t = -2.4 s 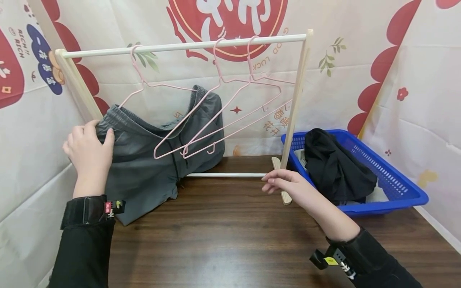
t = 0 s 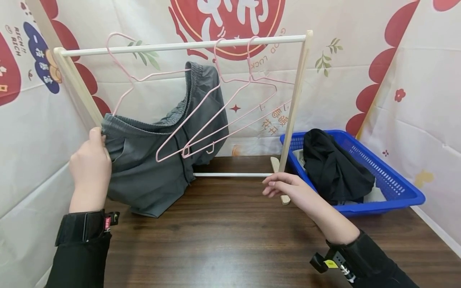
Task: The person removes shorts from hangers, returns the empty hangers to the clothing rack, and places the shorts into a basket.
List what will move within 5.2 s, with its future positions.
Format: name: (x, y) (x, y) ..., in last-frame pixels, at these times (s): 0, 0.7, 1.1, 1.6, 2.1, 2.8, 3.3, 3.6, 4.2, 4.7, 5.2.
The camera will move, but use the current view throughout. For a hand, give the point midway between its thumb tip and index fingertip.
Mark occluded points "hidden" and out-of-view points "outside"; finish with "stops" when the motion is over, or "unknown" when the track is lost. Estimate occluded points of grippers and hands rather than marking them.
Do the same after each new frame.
gray drawstring shorts: (158, 152) (170, 164) (177, 170) (184, 176) (192, 183) (203, 190) (210, 194) (215, 198) (223, 201) (230, 203) (231, 202)
pink wire hanger: (144, 98) (160, 115) (165, 124) (175, 135) (186, 147) (201, 159) (209, 168) (214, 173) (224, 179) (230, 182) (233, 180)
left hand: (109, 134) (126, 148) (133, 155) (144, 162) (156, 169) (169, 179) (176, 184) (180, 188) (186, 191) (190, 190) (189, 186)
right hand: (275, 183) (275, 185) (277, 185) (278, 184) (277, 183) (279, 175) (276, 166) (275, 167) (276, 176) (279, 186) (277, 182)

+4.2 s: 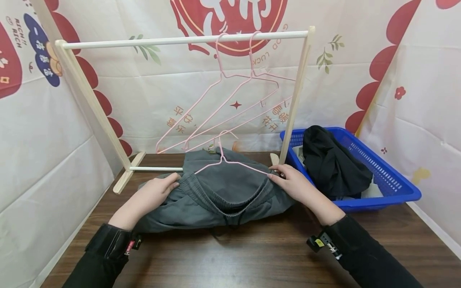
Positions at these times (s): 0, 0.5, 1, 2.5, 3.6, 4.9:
gray drawstring shorts: (223, 195) (230, 197) (231, 197) (227, 196) (229, 202) (232, 199)
pink wire hanger: (224, 174) (230, 176) (233, 174) (229, 174) (242, 172) (248, 171)
left hand: (187, 184) (191, 184) (190, 180) (200, 169) (184, 175) (175, 174)
right hand: (275, 171) (278, 181) (277, 177) (253, 165) (267, 162) (274, 162)

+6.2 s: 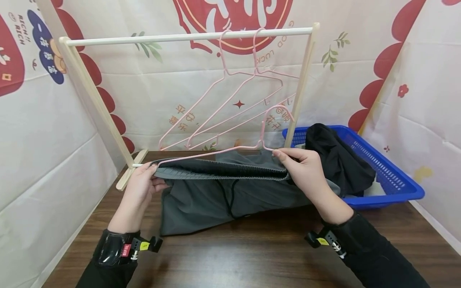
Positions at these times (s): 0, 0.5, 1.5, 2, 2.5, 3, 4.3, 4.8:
gray drawstring shorts: (233, 190) (232, 190) (234, 192) (234, 192) (236, 194) (236, 197) (238, 201) (239, 201)
left hand: (168, 164) (166, 160) (172, 170) (177, 167) (189, 166) (193, 171) (190, 174) (175, 163)

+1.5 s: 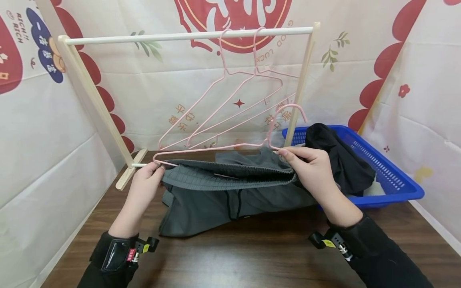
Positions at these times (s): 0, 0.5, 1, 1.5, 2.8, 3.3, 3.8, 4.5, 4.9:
gray drawstring shorts: (234, 192) (234, 192) (236, 194) (236, 197) (238, 200) stops
pink wire hanger: (256, 160) (256, 156) (253, 160) (254, 162) (250, 159) (250, 160) (246, 166) (236, 171) (227, 169)
left hand: (172, 169) (177, 166) (189, 166) (193, 171) (190, 173) (175, 162) (168, 175) (160, 185) (148, 184)
right hand: (288, 151) (288, 148) (283, 152) (283, 153) (279, 150) (278, 150) (275, 154) (269, 162) (269, 167)

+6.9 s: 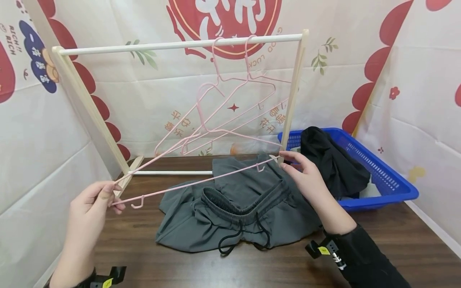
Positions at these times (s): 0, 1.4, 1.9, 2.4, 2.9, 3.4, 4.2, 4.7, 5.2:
pink wire hanger: (205, 151) (195, 122) (172, 108) (139, 100) (113, 96) (103, 99) (140, 97) (147, 90) (166, 89)
left hand: (125, 186) (105, 163) (88, 163) (57, 169) (28, 176) (18, 181) (75, 159) (100, 152) (119, 149)
right hand: (287, 157) (284, 156) (282, 159) (278, 161) (277, 162) (275, 164) (272, 166) (270, 168) (269, 169)

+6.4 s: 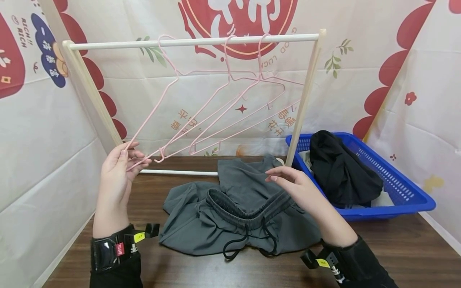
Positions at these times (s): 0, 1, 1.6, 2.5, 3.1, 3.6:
left hand: (141, 145) (141, 148) (137, 148) (147, 150) (178, 154) (206, 166)
right hand: (276, 175) (277, 174) (279, 174) (282, 171) (279, 182) (280, 191)

